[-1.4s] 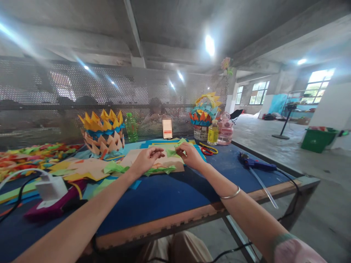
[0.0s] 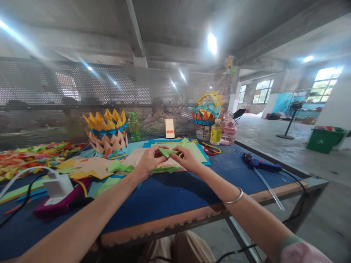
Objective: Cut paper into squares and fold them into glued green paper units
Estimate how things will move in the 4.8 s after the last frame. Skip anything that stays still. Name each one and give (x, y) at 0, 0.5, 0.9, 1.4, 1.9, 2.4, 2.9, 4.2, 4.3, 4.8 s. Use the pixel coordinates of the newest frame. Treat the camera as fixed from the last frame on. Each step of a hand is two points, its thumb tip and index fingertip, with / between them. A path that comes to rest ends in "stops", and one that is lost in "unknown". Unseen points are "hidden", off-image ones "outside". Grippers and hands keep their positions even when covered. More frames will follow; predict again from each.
small green paper piece: (167, 153) (167, 152) (167, 157) (176, 152) (172, 154) (173, 156) (172, 156) hidden hidden hidden
left hand: (172, 158)/(168, 150) (171, 157)/(168, 150) (173, 156)/(168, 154) (171, 155)/(166, 149) (172, 158)/(168, 157) (173, 160)/(171, 163) (174, 159)/(169, 163) (167, 166)/(170, 169) (167, 165)/(170, 168) (166, 162)/(168, 166)
right hand: (169, 155)/(169, 155) (171, 154)/(173, 157) (169, 157)/(170, 147) (180, 151)/(178, 150) (174, 154)/(176, 156) (171, 160)/(175, 161) (171, 161)/(176, 161) (212, 152)/(205, 150) (231, 154)/(222, 151) (266, 167)/(255, 157)

